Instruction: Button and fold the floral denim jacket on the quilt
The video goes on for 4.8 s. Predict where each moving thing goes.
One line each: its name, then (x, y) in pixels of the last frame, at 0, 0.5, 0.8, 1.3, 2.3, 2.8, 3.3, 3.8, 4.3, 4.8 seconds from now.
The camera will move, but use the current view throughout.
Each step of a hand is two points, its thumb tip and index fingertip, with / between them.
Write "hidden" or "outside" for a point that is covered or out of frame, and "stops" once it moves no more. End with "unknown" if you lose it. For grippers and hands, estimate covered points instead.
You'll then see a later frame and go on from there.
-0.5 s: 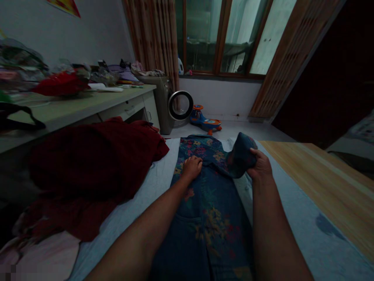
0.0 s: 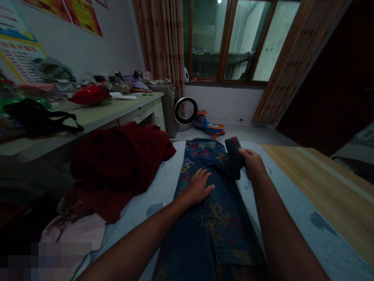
floral denim jacket: (209, 197) (206, 205) (206, 203) (208, 204) (207, 202) (207, 199) (208, 196) stops
left hand: (213, 186)/(211, 174) (193, 194)/(197, 190) (186, 195)/(194, 199) (197, 220)/(193, 202) (189, 232)/(195, 216) (208, 209)/(209, 203) (205, 205)/(203, 189) (204, 205)/(203, 189) (202, 198)/(202, 187) (198, 165)/(198, 159)
right hand: (237, 150)/(238, 154) (220, 192)/(217, 177) (214, 214)/(208, 211) (216, 236)/(205, 234) (227, 191)/(223, 190) unknown

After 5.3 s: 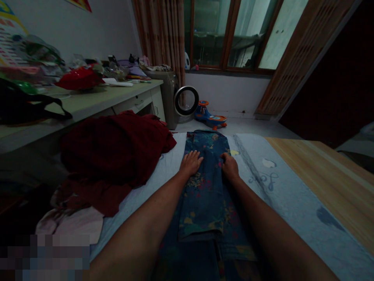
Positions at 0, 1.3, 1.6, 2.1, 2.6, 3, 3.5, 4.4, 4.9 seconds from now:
left hand: (202, 159)/(200, 153) (205, 160)/(203, 153) (205, 161)/(202, 153) (196, 156)/(192, 151) (192, 148)/(192, 143) (188, 148)/(190, 145) (202, 146)/(200, 141) (205, 148)/(202, 143) (202, 141)/(199, 135)
right hand: (220, 161)/(219, 158) (217, 157)/(216, 159) (215, 156)/(213, 154) (203, 164)/(203, 155) (203, 164)/(203, 154) (200, 166)/(201, 156) (200, 166)/(201, 156) unknown

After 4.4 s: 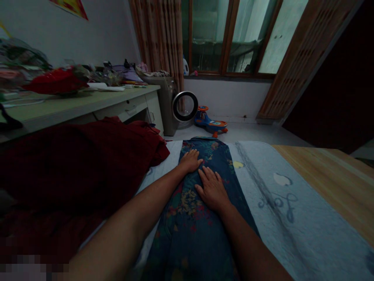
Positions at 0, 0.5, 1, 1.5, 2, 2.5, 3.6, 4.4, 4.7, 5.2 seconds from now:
floral denim jacket: (202, 204) (202, 204) (202, 204) (202, 204) (202, 204) (202, 204) (209, 225) (206, 231) stops
left hand: (203, 160)/(200, 153) (199, 151)/(196, 143) (198, 175)/(199, 167) (213, 256)/(203, 218) outside/(204, 230) outside outside outside outside outside/(214, 252)

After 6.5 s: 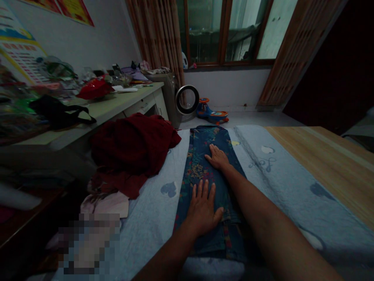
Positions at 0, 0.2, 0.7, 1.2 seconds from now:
left hand: (222, 209)/(215, 185) (222, 209)/(217, 186) (222, 212)/(229, 205) (222, 214)/(230, 207)
right hand: (205, 155)/(210, 145) (213, 152)/(217, 146) (215, 177)/(216, 166) (218, 174)/(219, 162)

